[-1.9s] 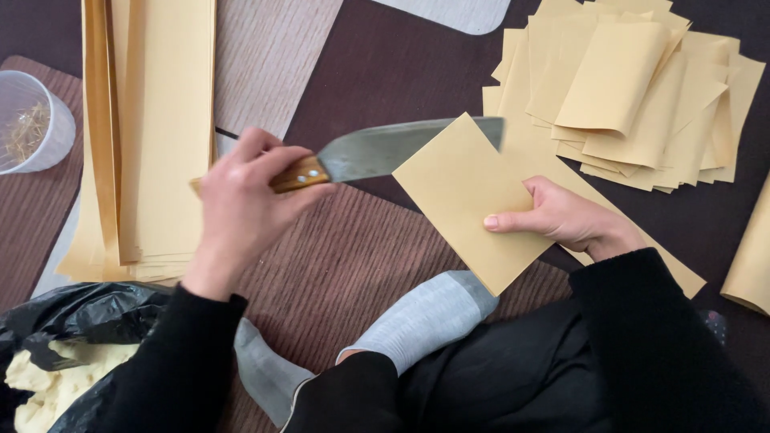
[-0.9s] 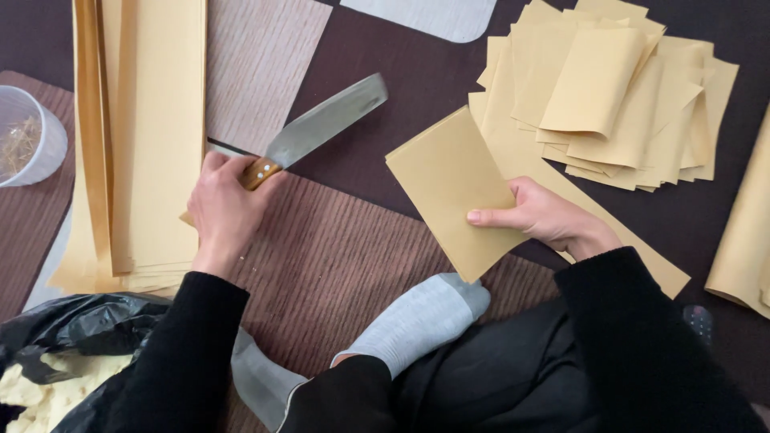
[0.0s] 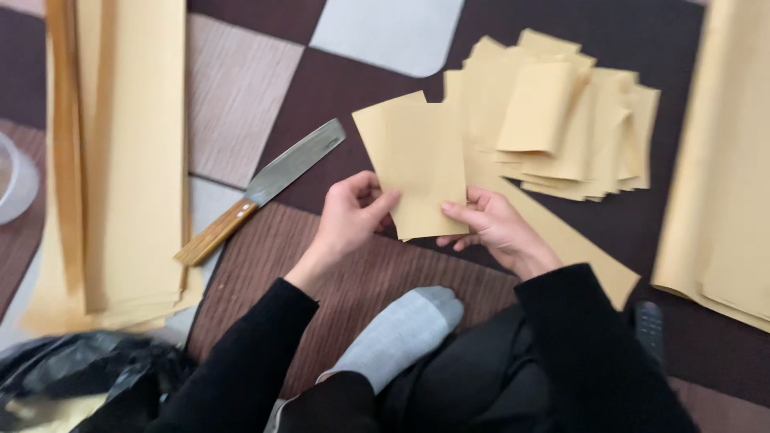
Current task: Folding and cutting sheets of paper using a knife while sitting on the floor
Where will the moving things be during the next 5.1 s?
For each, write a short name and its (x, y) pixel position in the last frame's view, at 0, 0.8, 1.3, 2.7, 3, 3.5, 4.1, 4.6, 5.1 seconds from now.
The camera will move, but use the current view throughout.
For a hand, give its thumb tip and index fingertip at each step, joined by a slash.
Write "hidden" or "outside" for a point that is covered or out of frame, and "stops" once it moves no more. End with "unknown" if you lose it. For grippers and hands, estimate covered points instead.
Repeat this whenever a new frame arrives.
folded tan paper sheet: (415, 166) (540, 123) stops
short tan paper strip: (553, 235) (553, 235) (533, 227) (395, 208) (390, 210) stops
left hand: (397, 194)/(392, 191) (387, 234)/(391, 214) (404, 241)/(400, 219) (392, 247)/(404, 207) (418, 257)/(399, 209) (357, 236)/(351, 196) stops
right hand: (445, 208)/(445, 204) (534, 214)/(571, 198) (534, 209)/(534, 196) (444, 213)/(445, 218) (439, 212)/(441, 221) (441, 219)/(442, 226) stops

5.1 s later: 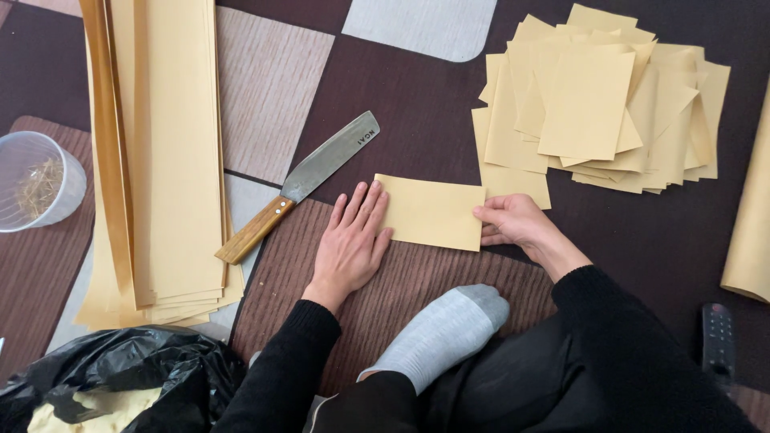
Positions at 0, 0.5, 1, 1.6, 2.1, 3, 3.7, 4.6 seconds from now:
short tan paper strip: (428, 213) (428, 214) (432, 218) (436, 216) (434, 216) (435, 219) (438, 225) (431, 222)
left hand: (391, 231)/(386, 192) (391, 231)/(387, 192) (393, 235)/(389, 196) (399, 237)/(391, 196) (393, 276)/(389, 233) (393, 289)/(386, 244) (397, 283)/(386, 240) (377, 192)/(378, 194)
right hand: (476, 210)/(476, 215) (476, 210)/(477, 217) (481, 218)/(486, 225) (405, 212)/(393, 196) (403, 211)/(398, 193) (391, 212)/(385, 186) (437, 225)/(449, 182) (441, 242)/(441, 239)

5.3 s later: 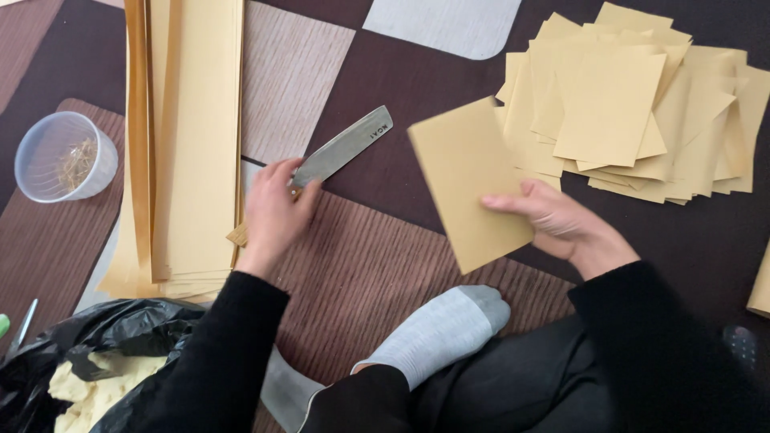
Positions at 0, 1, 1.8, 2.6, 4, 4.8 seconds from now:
knife with wooden handle: (313, 170) (350, 177) (355, 179) (403, 180) (349, 189) (351, 187)
short tan paper strip: (472, 185) (524, 161) (520, 165) (478, 196) (488, 197) (486, 198)
left hand: (318, 184)/(302, 162) (330, 215)/(310, 189) (332, 218)/(313, 191) (382, 211)/(366, 181) (321, 221)/(307, 187) (325, 220)/(312, 185)
right hand: (491, 204)/(483, 196) (544, 174)/(529, 165) (540, 177)/(526, 166) (494, 214)/(490, 208) (499, 214)/(496, 207) (500, 217)/(497, 209)

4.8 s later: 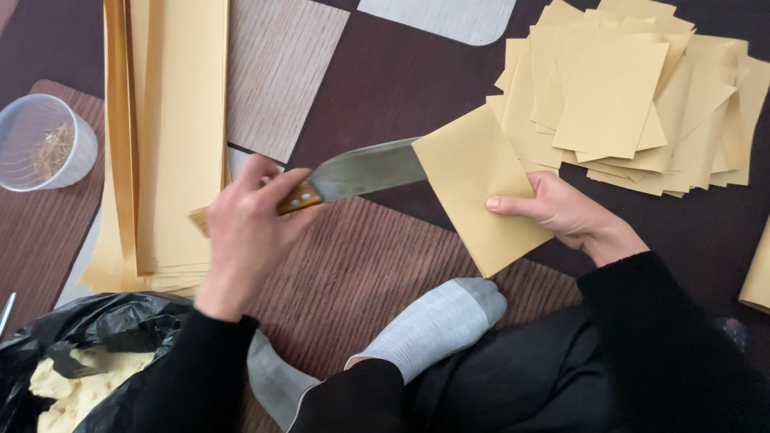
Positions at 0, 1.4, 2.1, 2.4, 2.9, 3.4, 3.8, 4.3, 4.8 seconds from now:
knife with wooden handle: (344, 177) (394, 180) (385, 181) (387, 178) (374, 180) (356, 176) (383, 180) (359, 171) (320, 154)
short tan paper strip: (482, 189) (468, 199) (476, 199) (473, 203) (476, 206) (475, 209) (471, 216) (470, 216) (470, 197)
left hand: (318, 211)/(304, 175) (374, 206)/(362, 173) (362, 211)/(352, 176) (363, 207)/(353, 172) (350, 213)/(338, 176) (333, 211)/(319, 174) (361, 211)/(351, 177) (334, 204)/(322, 167) (311, 193)/(292, 173)
right hand: (496, 208)/(493, 200) (484, 217)/(479, 206) (492, 219)/(489, 211) (490, 223)/(486, 212) (493, 223)/(490, 213) (493, 226)/(489, 218) (488, 233)/(485, 223) (490, 236)/(487, 227) (487, 218)/(484, 208)

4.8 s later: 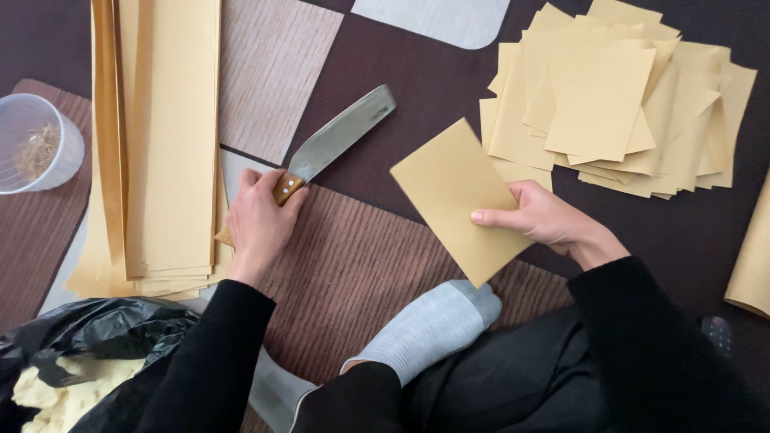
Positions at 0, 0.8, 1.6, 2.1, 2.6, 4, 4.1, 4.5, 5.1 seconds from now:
short tan paper strip: (463, 201) (427, 160) (556, 89) stops
long tan paper strip: hidden hidden hidden hidden (195, 106) (247, 84) (261, 88) (312, 117) (423, 165)
left hand: (305, 196)/(285, 176) (405, 200)/(402, 191) (351, 183)/(354, 173) (306, 167)/(307, 160) (226, 181)/(200, 164) (290, 154)/(283, 166) (311, 161)/(304, 176) (412, 164)/(409, 194) (437, 204)/(453, 229)
right hand: (480, 222)/(477, 213) (458, 204)/(455, 198) (587, 164)/(635, 159) (761, 247)/outside (686, 106)/(715, 63) unknown

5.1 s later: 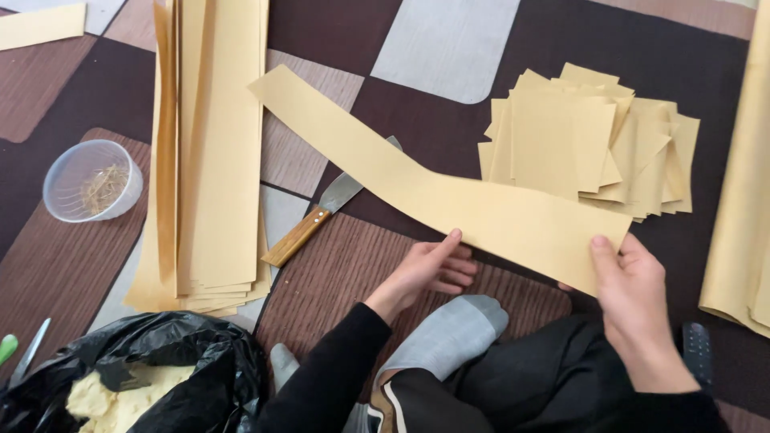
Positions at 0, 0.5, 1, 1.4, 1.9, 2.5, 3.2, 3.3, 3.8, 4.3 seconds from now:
long tan paper strip: (439, 198) (470, 193) (401, 198) (408, 207) stops
left hand: (454, 230)/(466, 254) (305, 127)/(305, 118) (338, 152)/(334, 108) (443, 232)/(464, 196) (459, 239)/(462, 208) stops
right hand: (598, 244)/(584, 240) (676, 252)/(656, 265) (522, 209)/(521, 211) (511, 221)/(512, 220) (505, 216)/(508, 221) (504, 221)/(505, 226) stops

